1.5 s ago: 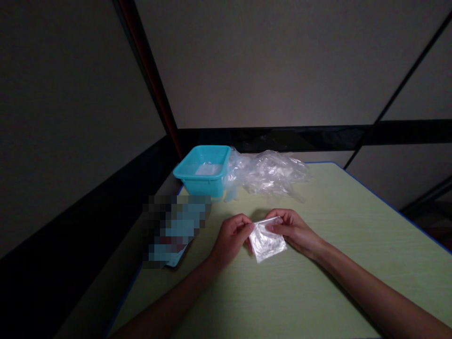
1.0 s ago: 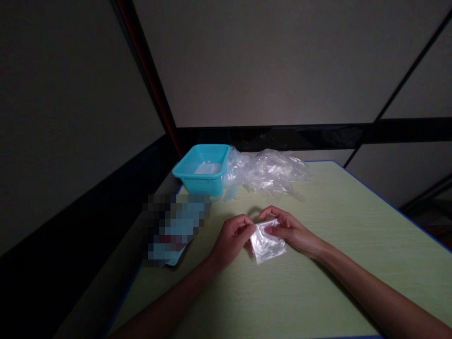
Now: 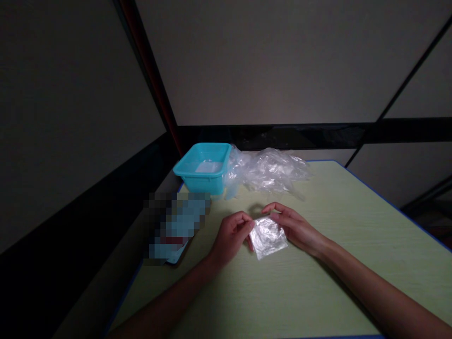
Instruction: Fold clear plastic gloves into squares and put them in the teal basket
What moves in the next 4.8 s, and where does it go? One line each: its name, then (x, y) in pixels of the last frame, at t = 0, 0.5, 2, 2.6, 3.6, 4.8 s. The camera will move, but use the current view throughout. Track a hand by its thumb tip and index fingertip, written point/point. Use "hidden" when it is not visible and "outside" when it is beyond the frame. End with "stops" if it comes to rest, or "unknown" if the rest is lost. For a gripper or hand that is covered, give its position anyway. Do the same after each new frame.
right hand: (270, 215)/(265, 213) (271, 212)/(277, 217) (268, 217)/(274, 218) (266, 224)/(269, 220) (270, 223)/(270, 206) (271, 218)/(272, 205)

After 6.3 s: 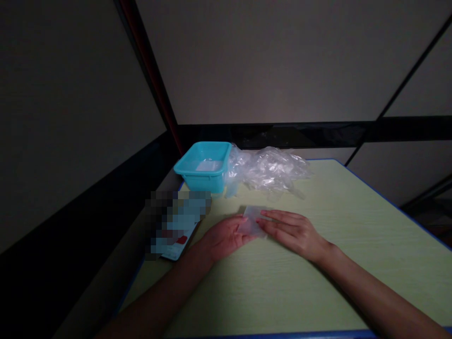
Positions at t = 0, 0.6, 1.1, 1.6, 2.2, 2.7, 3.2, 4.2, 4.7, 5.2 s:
clear plastic glove: (254, 221) (250, 216) (263, 208) (271, 197) (214, 142) (202, 153) (204, 167) (211, 172) stops
left hand: (248, 207)/(253, 204) (250, 220)/(253, 207) (261, 226)/(262, 217) (226, 204)/(234, 181) (213, 200)/(217, 186) (215, 205)/(218, 188) (213, 204)/(218, 187) (213, 202)/(219, 183) stops
right hand: (273, 234)/(255, 230) (261, 220)/(251, 206) (268, 208)/(265, 197) (274, 199)/(274, 190) (221, 144)/(218, 139) (211, 150)/(197, 138) (206, 159)/(200, 158) (211, 172)/(211, 170) (209, 172)/(209, 171) (204, 169)/(204, 166)

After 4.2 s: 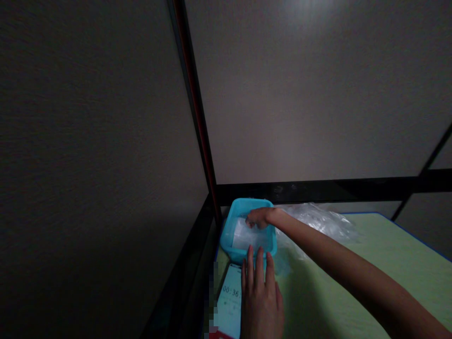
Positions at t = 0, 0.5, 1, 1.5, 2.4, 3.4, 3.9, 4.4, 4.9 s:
clear plastic glove: hidden hidden hidden hidden (314, 236) (335, 280) (318, 270) (326, 294) (345, 315)
left hand: (268, 283)/(271, 255) (266, 282)/(270, 252) (266, 283)/(271, 251) (267, 281)/(271, 251) (304, 313)/(322, 304) (312, 303)/(318, 299) (312, 289)/(314, 308) (282, 265)/(292, 279) (312, 292)/(308, 284)
right hand: (251, 232)/(248, 228) (248, 231)/(247, 228) (243, 228)/(241, 223) (256, 213)/(248, 217) (322, 254)/(318, 259) (331, 315)/(328, 316) (343, 284)/(325, 269) (369, 279)/(375, 291) (365, 270)/(356, 262)

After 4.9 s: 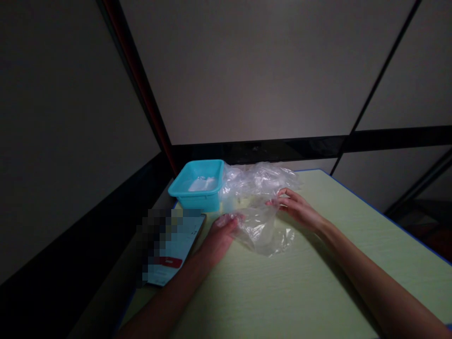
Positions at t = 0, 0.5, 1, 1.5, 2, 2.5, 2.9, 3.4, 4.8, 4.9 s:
clear plastic glove: (261, 231) (258, 226) (265, 213) (269, 216) (278, 261) (292, 264) (272, 263) (270, 264) (260, 245) (260, 249)
left hand: (239, 219)/(240, 216) (238, 217)/(236, 224) (240, 220)/(237, 221) (240, 221)/(238, 217) (248, 237)/(249, 221) (228, 208)/(242, 210) (234, 209)/(237, 210) (231, 218)/(219, 206) (228, 212)/(228, 207) (227, 211)/(230, 210)
right hand: (281, 199)/(279, 196) (272, 211)/(269, 197) (295, 205)/(286, 189) (290, 188)/(284, 187) (272, 214)/(261, 205) (292, 235)/(265, 203) (267, 227)/(256, 209) (279, 232)/(263, 212) (259, 300)/(225, 289) (262, 324)/(224, 299)

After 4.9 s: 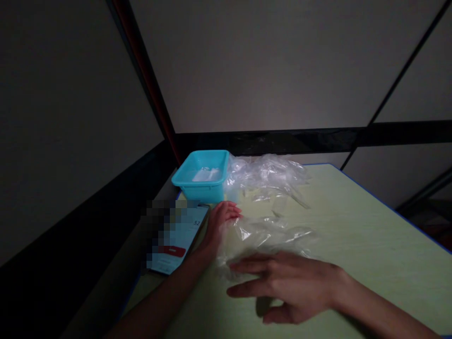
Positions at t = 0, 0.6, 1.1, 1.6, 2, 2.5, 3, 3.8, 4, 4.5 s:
clear plastic glove: (265, 243) (264, 257) (273, 252) (277, 250) (276, 252) (279, 250) (283, 252) (284, 252) (277, 251) (288, 269)
left hand: (231, 203)/(235, 203) (221, 206)/(225, 208) (277, 275)/(278, 239) (275, 285)/(283, 244) unknown
right hand: (266, 319)/(228, 292) (279, 217)/(271, 219) (285, 222)/(270, 209) (292, 208)/(281, 207) (289, 251)/(275, 237) (295, 239)/(287, 220) (300, 239)/(292, 215) (305, 235)/(295, 215) (306, 235)/(293, 216) (274, 223)/(269, 200)

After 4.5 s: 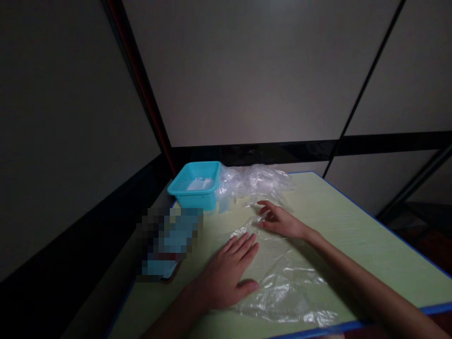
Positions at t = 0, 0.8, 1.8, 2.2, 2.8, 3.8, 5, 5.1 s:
clear plastic glove: (273, 267) (273, 266) (268, 261) (267, 263) (260, 266) (265, 261) (257, 254) (257, 253)
left hand: (255, 291)/(262, 248) (255, 291)/(262, 248) (253, 287)/(261, 243) (252, 282)/(260, 242) (234, 277)/(236, 239) (273, 242)/(260, 220) (237, 246)/(230, 224) (237, 245)/(229, 224)
right hand: (261, 226)/(257, 206) (268, 207)/(270, 192) (264, 222)/(253, 213) (260, 240)/(252, 219) (261, 240)/(253, 218) (264, 236)/(255, 219) (266, 225)/(257, 211) (267, 222)/(258, 209)

